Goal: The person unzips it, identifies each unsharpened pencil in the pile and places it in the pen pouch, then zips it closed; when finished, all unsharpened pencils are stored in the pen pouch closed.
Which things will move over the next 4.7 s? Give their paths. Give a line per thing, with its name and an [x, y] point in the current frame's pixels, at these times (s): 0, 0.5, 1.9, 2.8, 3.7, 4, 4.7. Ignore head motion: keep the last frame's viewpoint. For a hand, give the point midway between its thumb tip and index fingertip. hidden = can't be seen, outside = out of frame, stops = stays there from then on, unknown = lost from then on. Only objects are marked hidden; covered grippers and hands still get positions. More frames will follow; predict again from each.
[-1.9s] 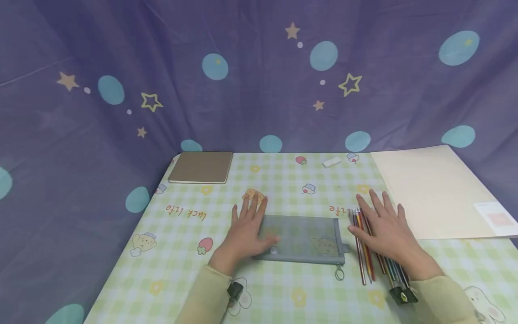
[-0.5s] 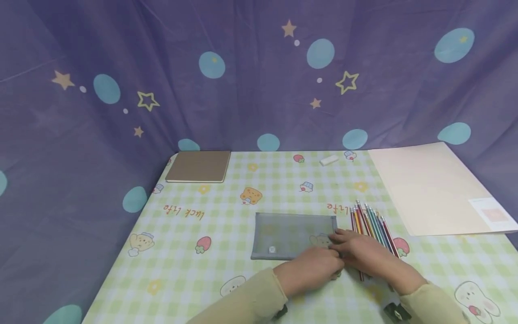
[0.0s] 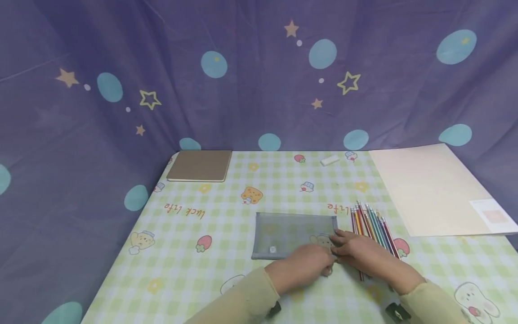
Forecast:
gray mesh zip pen pouch: [295, 237] [295, 237] [296, 237] [296, 237] [296, 238] [297, 237] [296, 226]
left hand: [324, 273] [292, 270] [254, 261] [247, 255] [257, 257] [258, 253] [268, 254]
right hand: [328, 256] [329, 256] [329, 256] [329, 254] [329, 254] [328, 248] [376, 224]

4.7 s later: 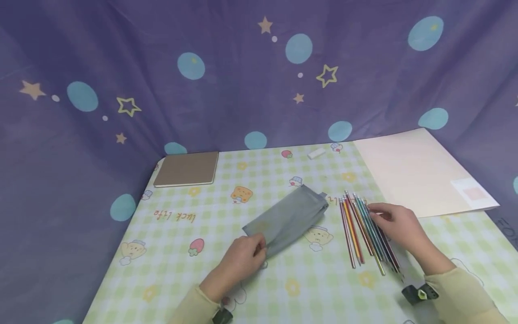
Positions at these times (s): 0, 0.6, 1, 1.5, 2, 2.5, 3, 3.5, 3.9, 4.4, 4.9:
teal unsharpened pencil: [367, 229] [367, 229] [367, 229] [367, 229] [367, 229] [368, 228] [368, 227] [371, 219] [349, 214] [315, 210] [301, 218]
left hand: [260, 251] [262, 249] [262, 249] [262, 249] [262, 251] [263, 251] [263, 251] [265, 250] [267, 249] stops
right hand: [363, 212] [371, 229] [369, 230] [366, 232] [363, 235] [362, 235] [364, 237] [367, 224] [342, 216] [307, 216] [292, 221]

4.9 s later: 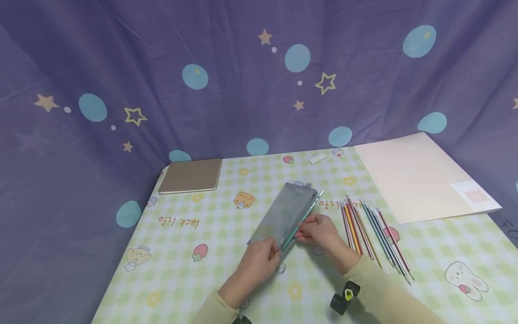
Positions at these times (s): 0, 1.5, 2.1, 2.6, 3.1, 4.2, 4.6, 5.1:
teal unsharpened pencil: [302, 221] [292, 221] stops
yellow unsharpened pencil: [371, 238] [371, 238] [371, 238] [371, 238] [371, 238] [369, 240] [369, 231] [351, 219]
right hand: [294, 225] [288, 231] [322, 225] [352, 225] [361, 235] [362, 239] [362, 227] [345, 214]

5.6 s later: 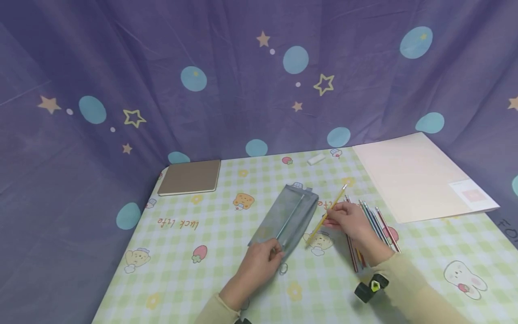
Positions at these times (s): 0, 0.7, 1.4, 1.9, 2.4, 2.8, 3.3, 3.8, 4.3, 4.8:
yellow unsharpened pencil: [326, 216] [304, 223] [291, 224] stops
dark red striped unsharpened pencil: [359, 228] [359, 228] [359, 228] [359, 228] [359, 228] [359, 228] [359, 228] [360, 228] [361, 221] [347, 213]
right hand: [322, 211] [298, 223] [292, 226] [294, 226] [326, 219] [347, 222] [355, 226] [354, 229] [354, 217] [341, 212]

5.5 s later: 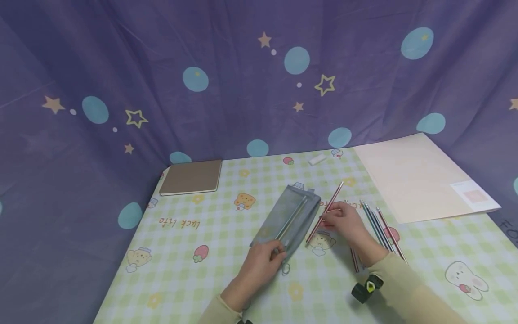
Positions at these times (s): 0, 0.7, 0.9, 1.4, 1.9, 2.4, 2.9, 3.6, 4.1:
dark red striped unsharpened pencil: [325, 213] [302, 223] [298, 225] [294, 224] stops
red unsharpened pencil: [356, 234] [356, 234] [356, 234] [356, 234] [356, 234] [356, 234] [356, 234] [358, 233] [346, 221]
right hand: [319, 213] [295, 228] [293, 230] [292, 227] [294, 227] [330, 220] [347, 225] [348, 229] [339, 216]

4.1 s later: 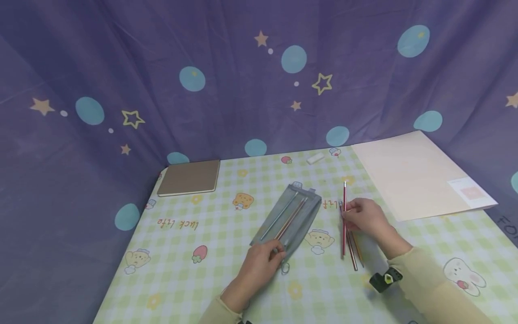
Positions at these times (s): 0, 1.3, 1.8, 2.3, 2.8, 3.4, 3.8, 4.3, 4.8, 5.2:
red unsharpened pencil: [344, 220] [297, 225] [293, 224] stops
pair of red striped unsharpened pencils: [349, 237] [349, 237] [349, 237] [349, 237] [347, 235] [344, 231] [331, 220] [310, 223] [301, 227] [296, 226]
right hand: [338, 214] [294, 227] [300, 225] [333, 221] [338, 227] [337, 226] [329, 213] [306, 221] [296, 225] [295, 225]

